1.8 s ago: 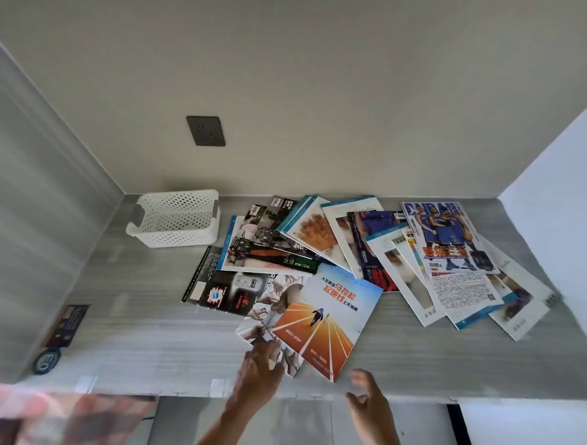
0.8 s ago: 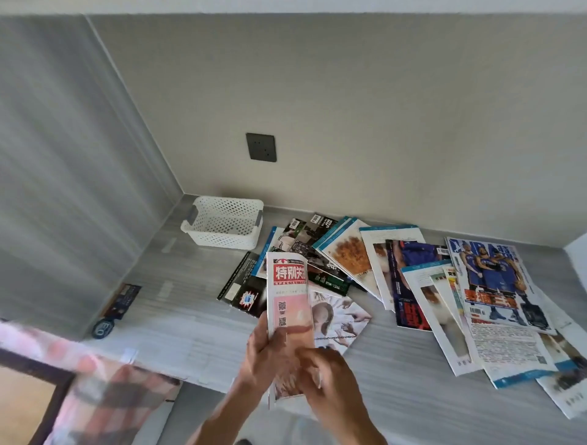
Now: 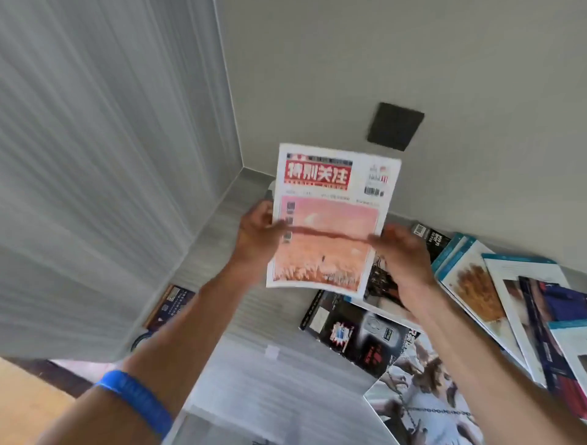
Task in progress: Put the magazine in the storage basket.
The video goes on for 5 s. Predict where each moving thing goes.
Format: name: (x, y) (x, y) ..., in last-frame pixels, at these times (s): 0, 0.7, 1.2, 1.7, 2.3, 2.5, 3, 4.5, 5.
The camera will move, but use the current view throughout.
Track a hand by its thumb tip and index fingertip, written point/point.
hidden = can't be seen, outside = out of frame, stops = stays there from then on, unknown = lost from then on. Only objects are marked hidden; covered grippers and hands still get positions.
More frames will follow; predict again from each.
pink Special Focus magazine: (330, 220) (316, 179) (317, 195) (317, 195) (317, 195) (317, 195) (317, 195) hidden hidden
magazine with girl and reaching hands cover: (427, 399) (427, 399) (427, 399) (427, 399) (434, 424) (388, 383) (361, 303) (319, 194) (319, 194)
English magazine with woman cover and black back: (358, 335) (358, 335) (358, 335) (358, 335) (358, 335) (358, 335) (358, 335) (358, 335) (371, 335)
left hand: (287, 231)/(292, 216) (288, 188)/(283, 178) (299, 217)/(299, 197) (388, 384)/(390, 362) (416, 379)/(410, 366) (374, 363)/(370, 353) (348, 310)/(362, 298) (320, 251)/(322, 234) (325, 343)/(318, 313)
right hand: (366, 242)/(367, 235) (344, 207)/(342, 188) (365, 251)/(365, 225) (431, 407)/(428, 385) (482, 409)/(477, 387) (450, 396)/(444, 393) (354, 369)/(347, 341) (371, 261)/(369, 247) (406, 379)/(415, 364)

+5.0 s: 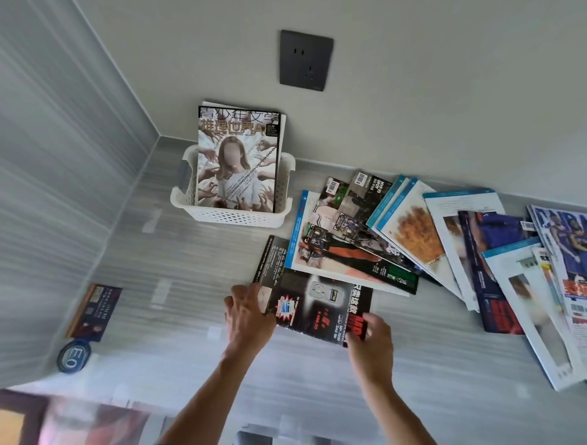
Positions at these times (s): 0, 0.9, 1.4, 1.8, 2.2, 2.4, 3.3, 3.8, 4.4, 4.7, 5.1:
English magazine with woman cover and black back: (312, 298) (288, 224) (226, 112) (234, 152) (238, 156) (238, 156) (238, 156) (238, 156) (238, 156) (238, 156) hidden
white magazine with autumn forest cover: (417, 234) (417, 234) (417, 234) (417, 234) (417, 234) (417, 234) (383, 264) (312, 233) (233, 107) (227, 117) (243, 152)
left hand: (267, 315)/(258, 285) (225, 248)/(232, 241) (166, 144)/(172, 132) (190, 175)/(196, 169) (265, 228)/(267, 209) (321, 266)/(328, 249) (334, 278)/(347, 253) (261, 252)/(262, 260) (185, 172)/(189, 150) (179, 164)/(188, 160) (190, 187)/(194, 190)
right hand: (348, 334)/(357, 317) (321, 227)/(320, 223) (272, 139)/(264, 140) (269, 165)/(259, 159) (327, 240)/(322, 220) (394, 257)/(407, 225) (358, 286)/(351, 271) (339, 229)/(358, 212) (289, 137)/(281, 129) (275, 143)/(265, 136) (283, 172)/(274, 170)

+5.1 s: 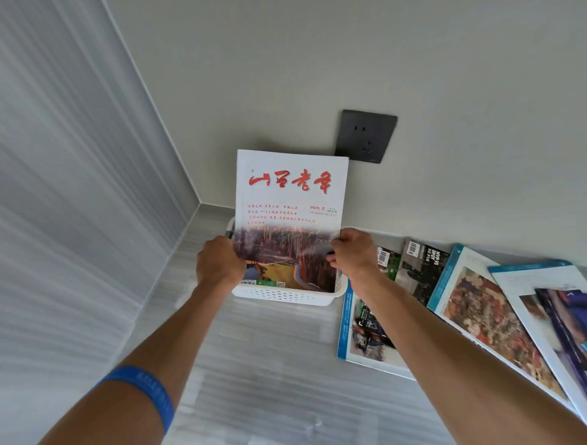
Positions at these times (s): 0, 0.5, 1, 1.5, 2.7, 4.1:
white magazine with pink lake cover: (495, 326) (495, 326) (487, 309) (492, 328) (307, 224) (294, 219)
left hand: (234, 260)/(237, 263) (298, 273)/(296, 253) (418, 353)/(410, 314) (407, 373)/(412, 340) (249, 267)/(249, 245) (353, 319)/(351, 272)
right hand: (335, 245)/(327, 243) (385, 314)/(390, 281) (482, 365)/(500, 336) (517, 391)/(495, 361) (360, 257)/(356, 245) (432, 351)/(436, 308)

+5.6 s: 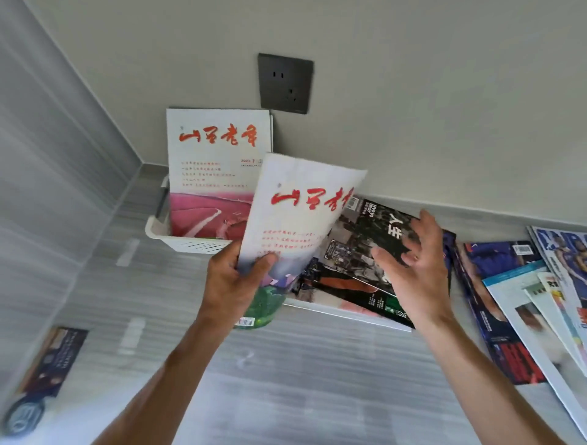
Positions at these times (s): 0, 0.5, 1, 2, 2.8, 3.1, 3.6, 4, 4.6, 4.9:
white magazine with green pond cover: (289, 239) (229, 269) (203, 161) (218, 174) (218, 174) (218, 174) (218, 174) (218, 174) hidden hidden
white magazine with night lanterns cover: (339, 306) (339, 306) (339, 306) (339, 306) (296, 257) (331, 262) (310, 219) (231, 142) (217, 171) (220, 172)
left hand: (275, 256)/(266, 237) (219, 271)/(217, 244) (152, 183)/(143, 153) (268, 305)/(264, 279) (278, 298)/(289, 284) (297, 265)/(309, 256) (244, 246)/(252, 236) (160, 189)/(165, 171) (164, 212)/(158, 192) (284, 279)/(281, 240)
right hand: (370, 250)/(404, 216) (273, 283)/(271, 283) (260, 176)/(253, 171) (319, 290)/(311, 276) (361, 305)/(358, 302) (348, 262)/(355, 255) (335, 248)/(334, 239) (272, 173)/(266, 166) (267, 190)/(258, 187) (324, 266)/(319, 250)

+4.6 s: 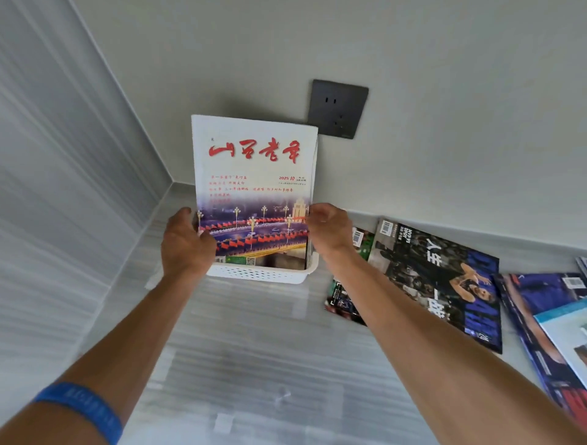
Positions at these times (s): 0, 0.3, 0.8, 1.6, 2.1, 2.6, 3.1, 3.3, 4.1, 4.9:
white magazine with green pond cover: (569, 339) (569, 339) (569, 339) outside (477, 341) (383, 332) (342, 314) (334, 317) (252, 179) (255, 209)
left hand: (207, 237)/(201, 216) (333, 314)/(329, 271) (493, 393)/(496, 344) (517, 391)/(519, 338) (426, 342)/(423, 333) (302, 310)/(311, 297) (267, 297)/(281, 282) (268, 309)/(278, 294) (186, 192)/(189, 181) (222, 215)/(223, 193)
right hand: (312, 217)/(303, 212) (374, 301)/(367, 283) outside outside (549, 334)/(578, 289) (421, 334)/(422, 317) (373, 328)/(370, 304) (368, 325)/(365, 306) (306, 205)/(294, 187) (297, 217)/(298, 198)

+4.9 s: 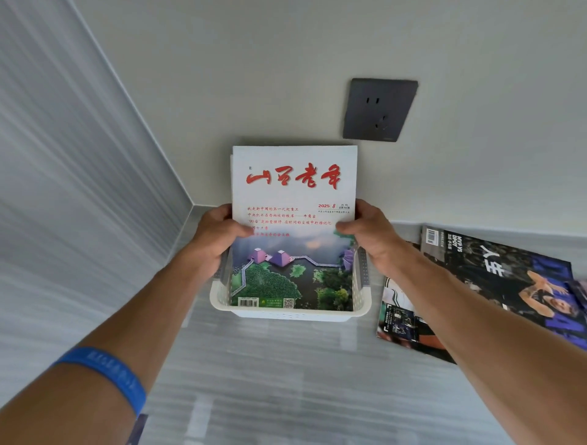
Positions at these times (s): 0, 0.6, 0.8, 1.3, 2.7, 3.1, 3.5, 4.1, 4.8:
white magazine with green pond cover: (293, 229) (297, 196) (298, 194) (297, 221) hidden hidden (288, 216) stops
second white magazine with autumn forest cover: hidden hidden hidden hidden outside outside outside outside (532, 350)
left hand: (252, 238)/(251, 214) (257, 207)/(245, 174) (260, 227)/(249, 199) (251, 263)/(240, 225) outside/(575, 344) outside/(575, 348) (490, 357)/(487, 356) (486, 355)/(464, 334) (383, 321)/(377, 308)
right hand: (337, 234)/(335, 212) (347, 210)/(349, 175) (347, 223)/(346, 187) (350, 239)/(359, 218) outside outside outside (584, 329)/(550, 344) (495, 315)/(481, 283)

